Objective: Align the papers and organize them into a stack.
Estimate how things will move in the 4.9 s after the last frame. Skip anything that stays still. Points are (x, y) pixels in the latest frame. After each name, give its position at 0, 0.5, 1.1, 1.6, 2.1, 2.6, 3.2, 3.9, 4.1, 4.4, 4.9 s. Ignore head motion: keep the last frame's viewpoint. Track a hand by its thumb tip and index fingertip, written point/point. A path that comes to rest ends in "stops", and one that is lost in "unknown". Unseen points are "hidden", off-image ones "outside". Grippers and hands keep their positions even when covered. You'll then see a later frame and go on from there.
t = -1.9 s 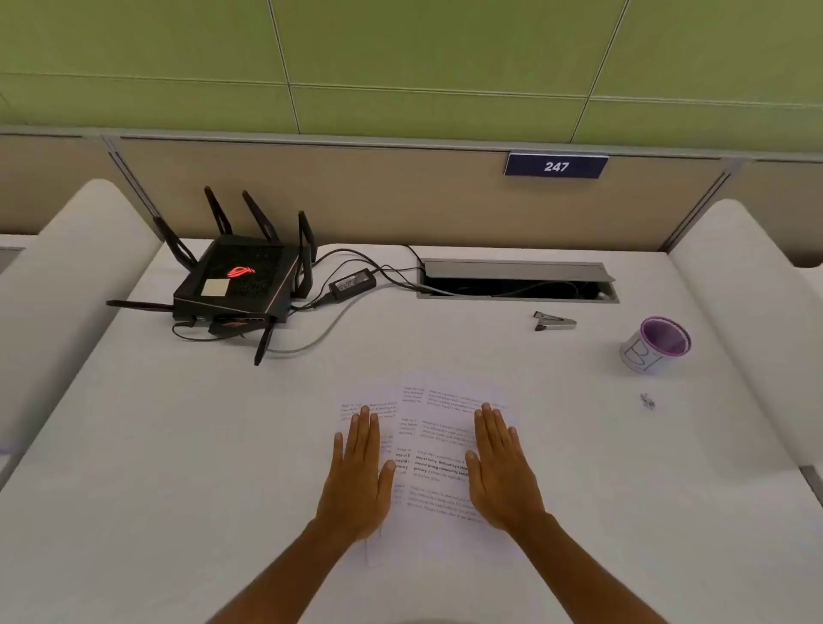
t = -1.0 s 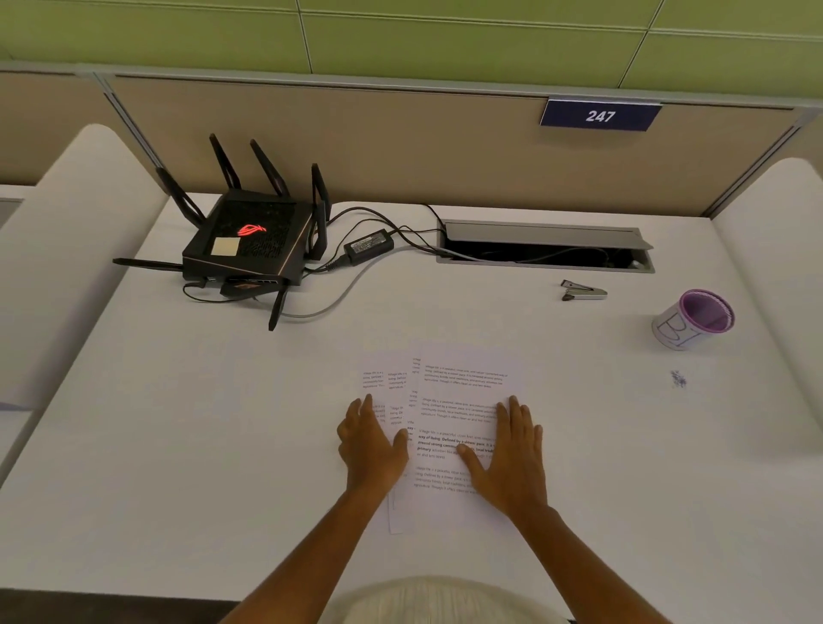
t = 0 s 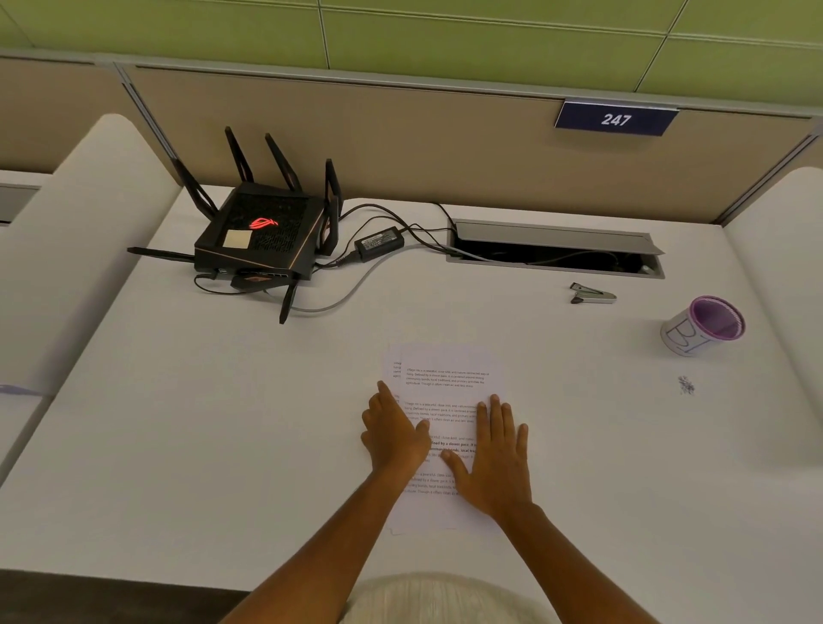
stack of printed papers: (445, 434) (449, 432) (457, 426) (467, 393) (470, 386) (471, 383) (459, 391) (431, 390) (448, 403) (455, 404) (465, 393)
left hand: (427, 417)/(379, 383) (414, 421)/(398, 405) (418, 413)/(409, 394) (418, 391)/(412, 376) (433, 393)/(409, 367) (433, 392)/(409, 370) (417, 395)/(411, 383) (403, 411)/(394, 393) (357, 401)/(351, 383) (384, 395)/(374, 381) (397, 403)/(384, 389)
right hand: (444, 449)/(483, 408) (446, 449)/(484, 406) (489, 423)/(494, 406) (498, 408)/(505, 386) (493, 408)/(511, 377) (497, 406)/(515, 377) (496, 410)/(502, 393) (489, 424)/(494, 405) (517, 415)/(518, 400) (529, 397)/(525, 386) (529, 409)/(533, 392)

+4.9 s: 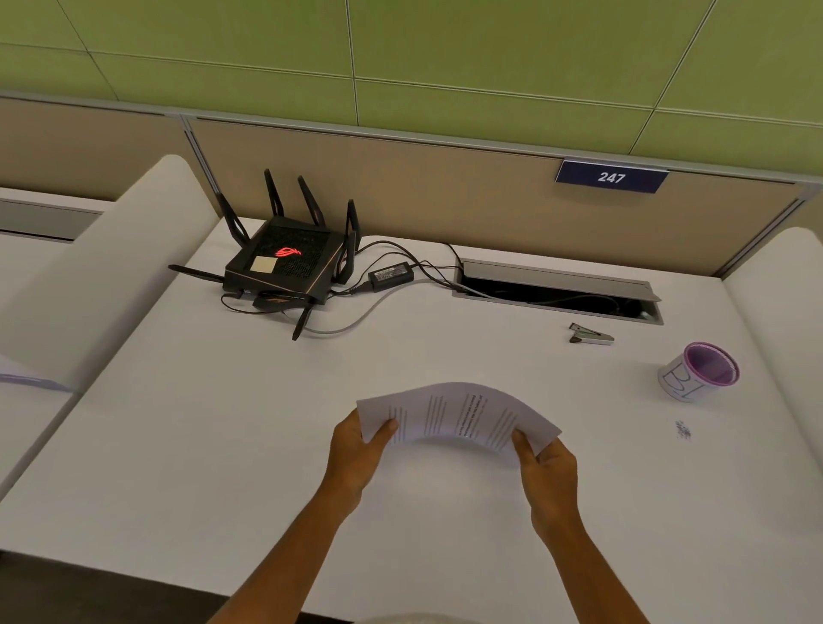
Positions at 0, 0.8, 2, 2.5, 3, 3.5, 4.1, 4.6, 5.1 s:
stack of printed papers: (457, 413) (447, 429) (454, 397) (460, 403) (455, 408) (405, 399) (439, 437) (449, 399) (450, 418)
left hand: (392, 418)/(381, 405) (378, 426)/(376, 415) (416, 393)/(414, 380) (420, 402)/(412, 383) (418, 414)/(414, 402) (387, 421)/(376, 402) (347, 425)/(345, 413) (373, 410)/(367, 396) (376, 431)/(370, 416)
right hand: (517, 434)/(522, 419) (533, 419)/(524, 417) (504, 402)/(502, 388) (502, 410)/(501, 397) (498, 415)/(494, 403) (492, 438)/(485, 425) (510, 433)/(509, 420) (523, 410)/(524, 397) (521, 426)/(521, 414)

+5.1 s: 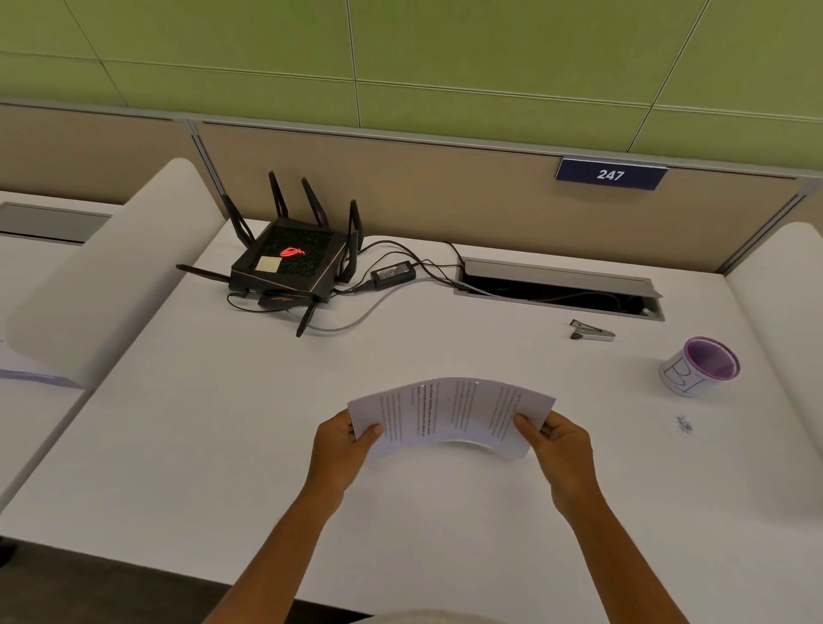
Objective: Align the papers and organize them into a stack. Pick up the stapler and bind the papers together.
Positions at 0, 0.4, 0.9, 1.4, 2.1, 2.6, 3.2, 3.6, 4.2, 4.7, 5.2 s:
stack of printed papers: (450, 410) (455, 428) (468, 452) (478, 458) (463, 445) (462, 440) (450, 452) (437, 468) (424, 474) (418, 474) (410, 475)
small silver stapler: (592, 332) (592, 332) (592, 332) (592, 332) (592, 332) (586, 330) (527, 339) (469, 363) (442, 382) (438, 383) (434, 387)
left hand: (377, 424)/(372, 409) (382, 444)/(375, 427) (410, 416)/(408, 391) (442, 381)/(449, 386) (438, 374)/(445, 380) (439, 377)/(447, 379) (432, 380)/(440, 383) (428, 389)/(433, 393) (424, 393)/(428, 404) (423, 391)/(426, 401) (435, 395)/(434, 385)
right hand: (520, 419)/(521, 407) (523, 393)/(522, 387) (491, 380)/(489, 379) (478, 384)/(475, 384) (566, 348)/(581, 319) (576, 341)/(582, 324) (516, 347)/(515, 331) (456, 376)/(451, 354) (437, 394)/(433, 377) (434, 391)/(432, 380) (436, 387)/(430, 380)

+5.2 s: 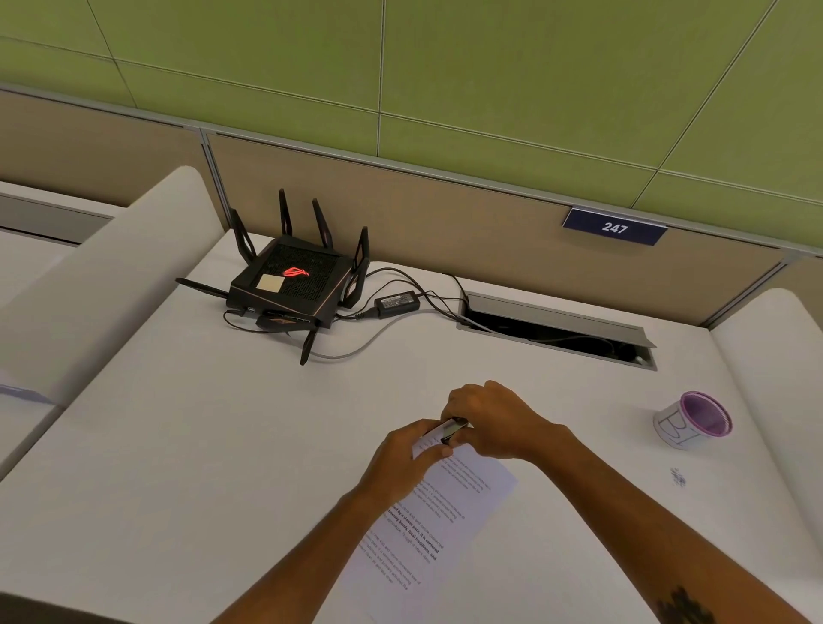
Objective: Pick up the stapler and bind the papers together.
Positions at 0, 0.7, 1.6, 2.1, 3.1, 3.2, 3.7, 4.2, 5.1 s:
stack of printed papers: (418, 525) (420, 529) (433, 507) (473, 539) (465, 502) (459, 509) (455, 506) (445, 471) (436, 386)
small silver stapler: (447, 431) (446, 430) (468, 445) (470, 466) (539, 497) (537, 501) (566, 515) (538, 493) (495, 394)
left hand: (447, 439)/(445, 427) (441, 438)/(442, 439) (417, 416)/(424, 412) (432, 434)/(446, 414) (504, 517)/(462, 428) (500, 520)/(463, 431) (430, 473)/(432, 430) (418, 433)/(414, 406) (406, 381)/(403, 362)
right hand: (449, 432)/(443, 423) (450, 431)/(442, 429) (451, 449)/(451, 443) (444, 457)/(450, 432) (499, 459)/(484, 457) (503, 462)/(480, 455) (525, 486)/(533, 473) (498, 479)/(505, 469) (474, 393)/(479, 395)

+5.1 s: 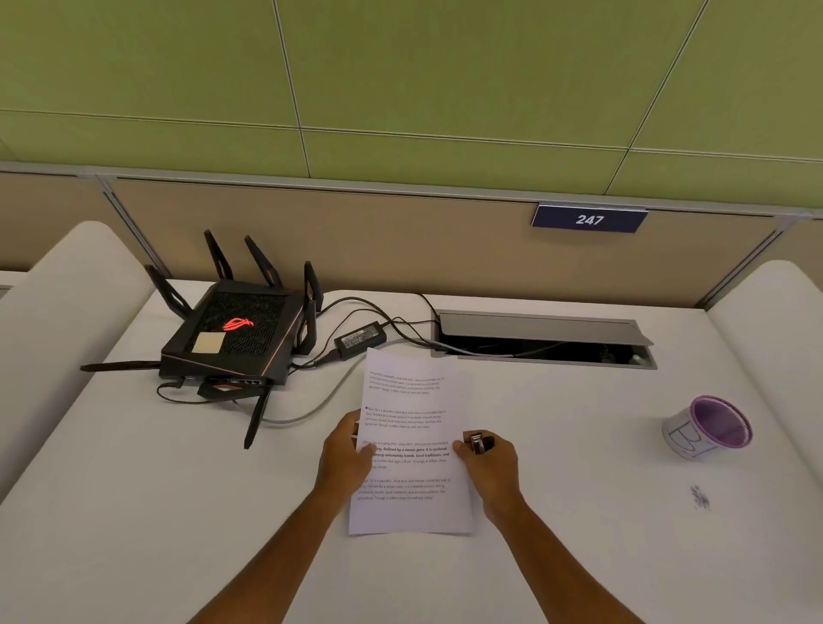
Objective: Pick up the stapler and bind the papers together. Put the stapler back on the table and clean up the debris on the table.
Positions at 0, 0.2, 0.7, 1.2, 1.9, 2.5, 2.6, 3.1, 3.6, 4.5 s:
stack of printed papers: (411, 441) (405, 431) (400, 431) stops
small silver stapler: (480, 443) (470, 433) (462, 433) (462, 432) (493, 440) (561, 407) (565, 401) (568, 390) stops
left hand: (376, 441)/(371, 416) (372, 428)/(365, 400) (369, 433)/(353, 400) (368, 435)/(356, 404) (384, 455)/(365, 425) (456, 499)/(428, 460) (464, 499)/(436, 458) (491, 494)/(461, 454) (518, 497)/(483, 454) (602, 577)/(553, 508)
right hand: (457, 444)/(462, 444) (447, 435)/(453, 434) (442, 436)/(453, 429) (443, 435)/(454, 429) (487, 450)/(488, 423) (565, 424)/(559, 400) (568, 416)/(563, 394) (579, 399)/(567, 379) (577, 433)/(586, 391) (705, 546)/(750, 523)

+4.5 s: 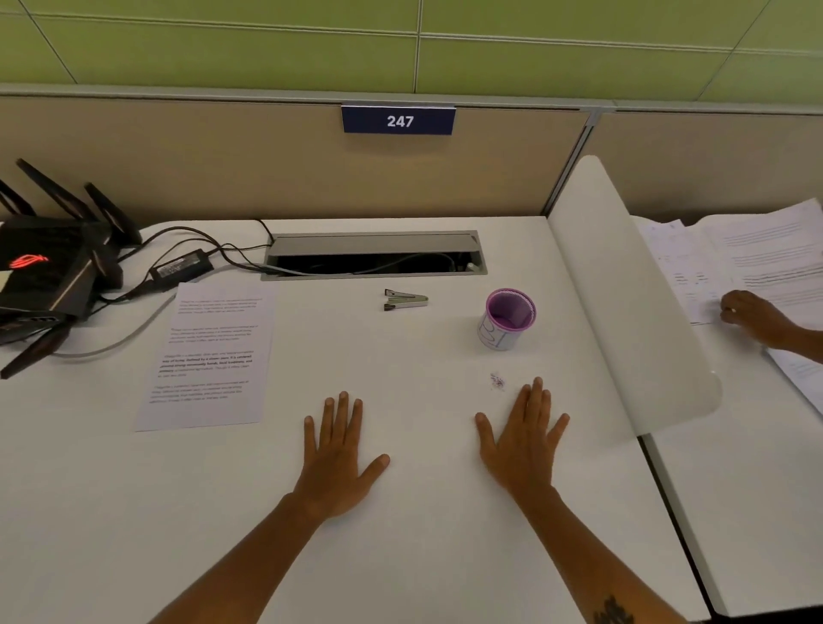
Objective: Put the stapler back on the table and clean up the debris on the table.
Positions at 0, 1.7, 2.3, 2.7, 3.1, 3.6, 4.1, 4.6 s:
small clump of debris: (496, 380) hidden (535, 342) hidden hidden hidden hidden hidden
left hand: (384, 454)/(355, 403) (388, 456)/(358, 400) (390, 456)/(359, 400) (396, 479)/(359, 399) stops
right hand: (484, 418)/(529, 394) (527, 385)/(519, 379) (617, 330)/(620, 309) (507, 309)/(512, 304) (511, 315)/(513, 303) (514, 314)/(513, 302) (537, 344)/(537, 342) (492, 406)/(501, 368)

